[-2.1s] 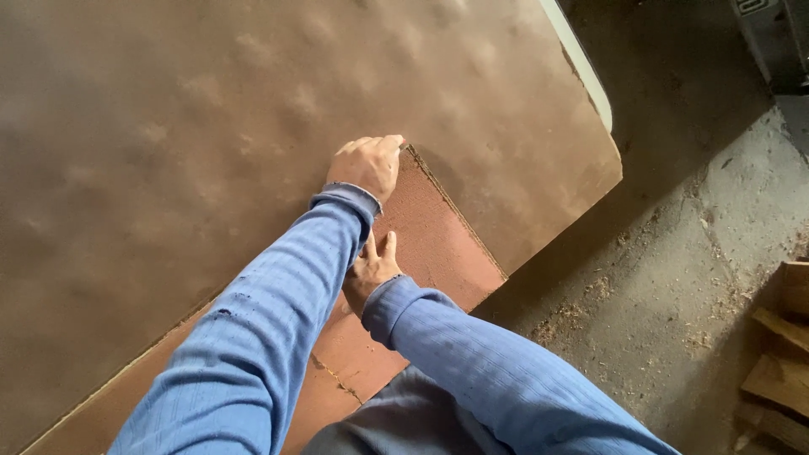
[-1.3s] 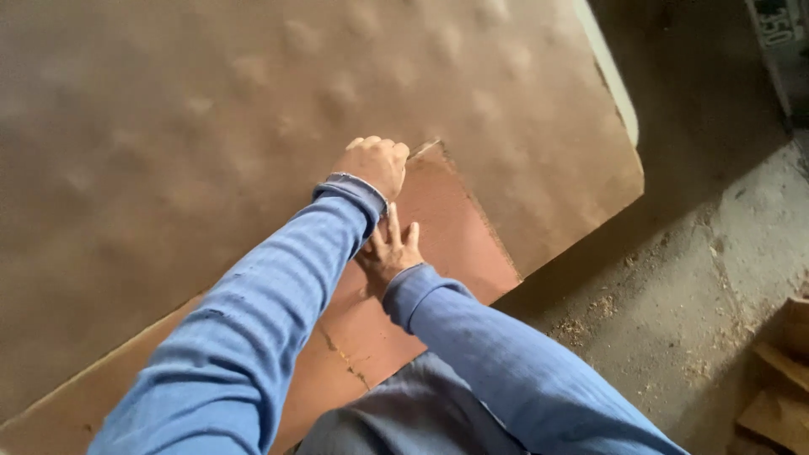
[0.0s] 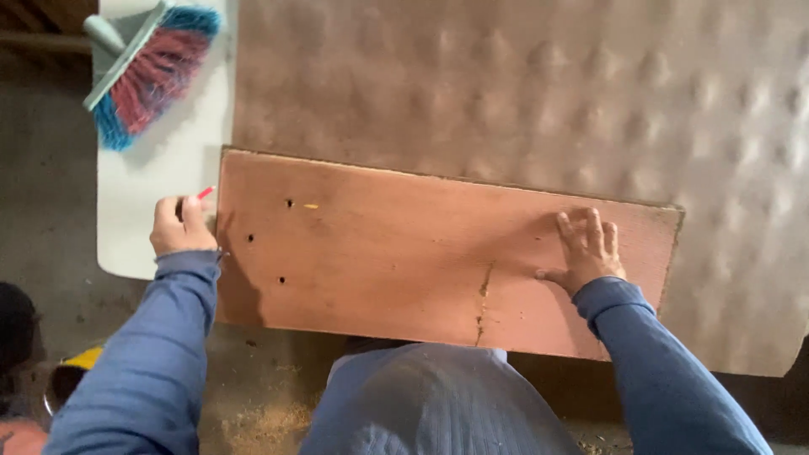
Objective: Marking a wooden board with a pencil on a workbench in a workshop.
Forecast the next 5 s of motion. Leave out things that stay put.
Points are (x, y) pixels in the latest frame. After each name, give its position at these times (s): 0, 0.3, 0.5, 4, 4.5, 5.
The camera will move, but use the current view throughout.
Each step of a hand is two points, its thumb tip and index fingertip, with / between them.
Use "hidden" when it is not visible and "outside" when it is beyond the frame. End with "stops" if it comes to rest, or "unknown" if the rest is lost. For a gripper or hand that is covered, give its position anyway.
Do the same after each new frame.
reddish wooden board with three holes: (436, 259) (436, 259) (436, 259) (393, 232) (422, 248) (428, 257)
red pencil: (204, 193) (219, 221) (221, 222) hidden (215, 223) (209, 243)
left hand: (197, 196)/(198, 204) (205, 223)/(203, 228) (206, 225)/(206, 226) unknown
right hand: (542, 277)/(561, 215) (540, 276)/(561, 216) (543, 276)/(563, 219) (603, 348)/(601, 349) (604, 366)/(609, 371) (607, 357)/(594, 364)

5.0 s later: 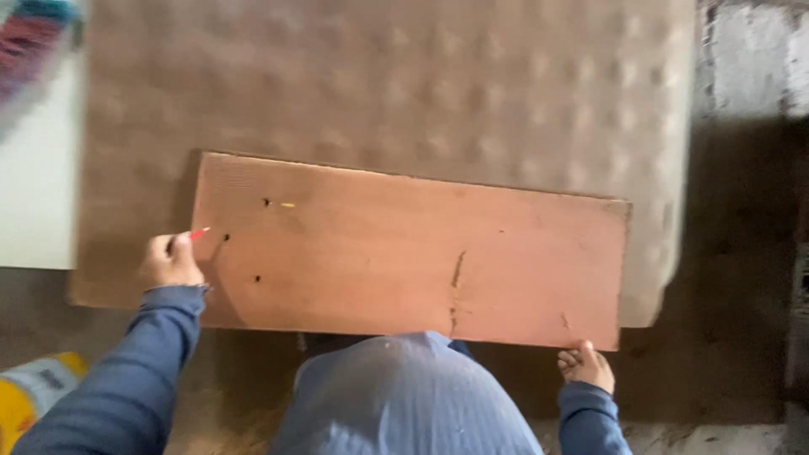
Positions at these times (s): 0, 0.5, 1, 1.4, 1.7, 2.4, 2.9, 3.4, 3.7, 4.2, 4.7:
reddish wooden board with three holes: (411, 257) (408, 248) (419, 252) (422, 253) (416, 249) (426, 249) (433, 247) (426, 249) (423, 248) (413, 255) (413, 255)
red pencil: (197, 234) (201, 223) (211, 224) (213, 227) (217, 233) (211, 237) (274, 266) (341, 291) (309, 282) hidden hidden
left hand: (180, 237)/(183, 243) (185, 227)/(182, 235) (194, 229)/(196, 234) (199, 231)/(200, 238) (201, 236)/(199, 243) (197, 241)/(194, 246) (265, 268)/(275, 265) (348, 322)/(345, 297) (317, 318)/(311, 288) (173, 305)/(153, 308) (204, 316)/(186, 310)
right hand: (584, 340)/(573, 348) (583, 337)/(576, 342) (599, 344)/(592, 352) (601, 340)/(595, 346) (589, 338)/(583, 342) (594, 334)/(588, 340) (540, 335)/(569, 307) (503, 332)/(498, 307) (502, 334)/(495, 308) (528, 338)/(547, 336) (569, 339)/(555, 328)

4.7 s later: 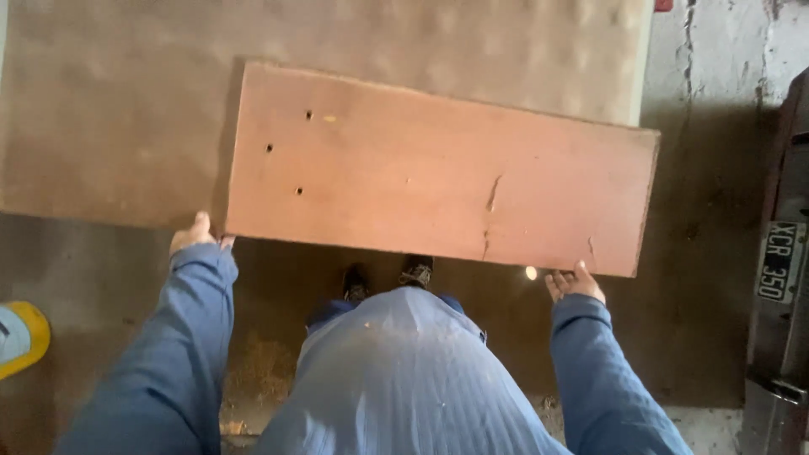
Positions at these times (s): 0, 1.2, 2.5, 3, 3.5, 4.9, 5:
reddish wooden board with three holes: (440, 177) (440, 177) (438, 162) (436, 161) (432, 158) (441, 167) (443, 167)
red pencil: hidden hidden (198, 186) (202, 185) (263, 191) (288, 189) (287, 190)
left hand: (224, 228)/(206, 222) (240, 221)/(242, 228) (235, 213)/(217, 192) (239, 215)/(220, 190) (284, 230)/(275, 194) (294, 224)/(294, 200) (293, 225)/(294, 201)
right hand: (586, 264)/(570, 258) (463, 260)/(464, 228) (441, 248)/(432, 221) (440, 246)/(432, 219) (441, 245)/(433, 218) (549, 263)/(567, 267) (562, 253)/(575, 265)

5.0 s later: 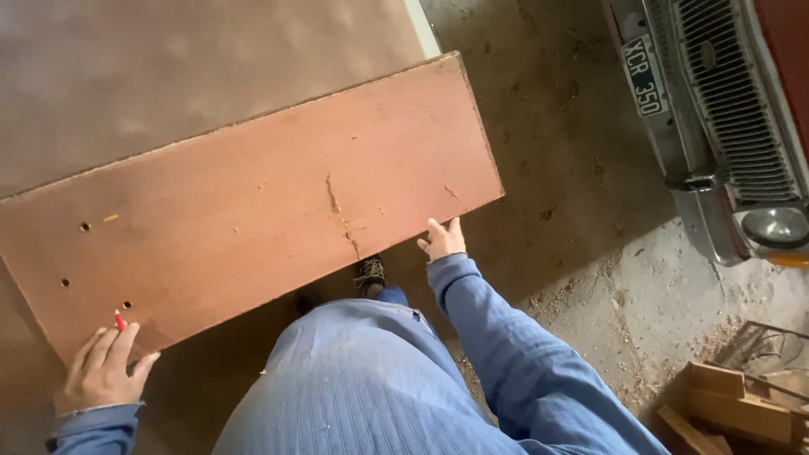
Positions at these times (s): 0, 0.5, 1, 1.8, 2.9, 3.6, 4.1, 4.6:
reddish wooden board with three holes: (268, 209) (269, 206) (269, 208) (270, 205) (298, 200) stops
red pencil: (120, 321) (122, 318) (123, 320) (124, 318) (136, 315) (143, 312) (142, 304) (112, 310)
left hand: (152, 346)/(132, 327) (153, 345)/(134, 326) (155, 341)/(137, 326) (155, 340)/(138, 324) (158, 348)/(139, 323) (175, 350)/(146, 322) (171, 334)/(153, 311) (141, 340)/(128, 315)
right hand: (432, 220)/(457, 218) (462, 217)/(474, 209) (480, 200)/(479, 203) (478, 201)/(474, 205) (479, 206)/(486, 220) (347, 226)/(351, 176) (333, 227)/(340, 187) (359, 202)/(340, 138)

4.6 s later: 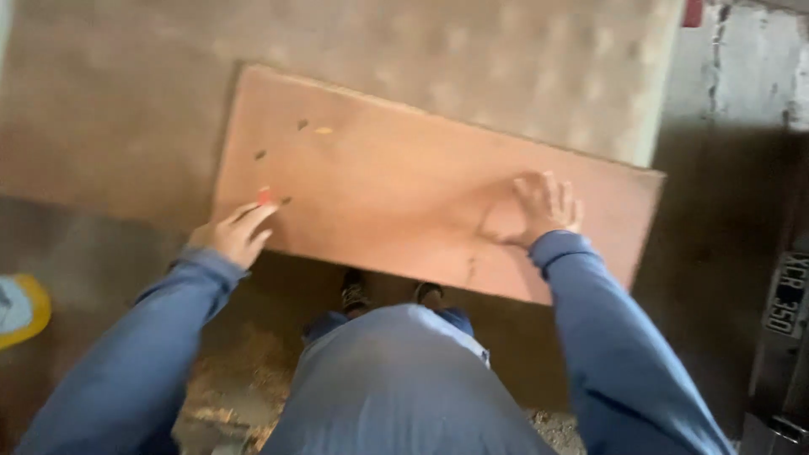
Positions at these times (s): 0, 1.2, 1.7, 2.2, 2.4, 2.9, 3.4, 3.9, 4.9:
red pencil: (264, 197) (618, 157) (625, 162) (626, 163) hidden hidden hidden (490, 125) (459, 115)
left hand: (265, 233)/(272, 208) (609, 158)/(615, 157) (617, 160)/(621, 161) (619, 162)/(620, 162) (622, 160)/(619, 162) (607, 158)/(603, 160) (556, 147)/(554, 146) (482, 124)/(479, 124) (452, 112)/(454, 112)
right hand: (497, 242)/(518, 181) (511, 235)/(524, 192) (507, 238)/(519, 200) (508, 237)/(519, 199) (511, 235)/(522, 197) (510, 233)/(522, 198) (510, 233)/(522, 178) (505, 236)/(521, 174) (506, 232)/(519, 172)

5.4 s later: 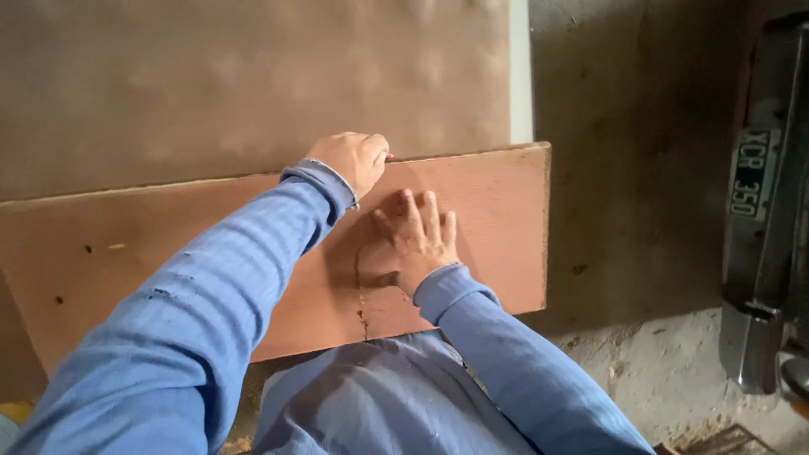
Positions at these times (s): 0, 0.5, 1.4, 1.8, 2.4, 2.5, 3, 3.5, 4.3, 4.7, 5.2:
red pencil: (388, 157) (478, 146) hidden hidden (110, 182) (86, 206) outside outside stops
left hand: (381, 158)/(376, 153) (470, 147)/(466, 143) (484, 145)/(477, 146) (342, 164)/(337, 164) (97, 184)/(106, 183) (47, 183)/(58, 177) outside outside outside outside outside
right hand: (387, 280)/(381, 218) (385, 287)/(386, 225) (376, 285)/(393, 226) (389, 264)/(380, 215) (383, 289)/(370, 215) (382, 288)/(370, 214) (416, 252)/(420, 203) (523, 247)/(530, 258) (518, 255)/(540, 248) (520, 258)/(521, 271) (516, 256)/(535, 249)

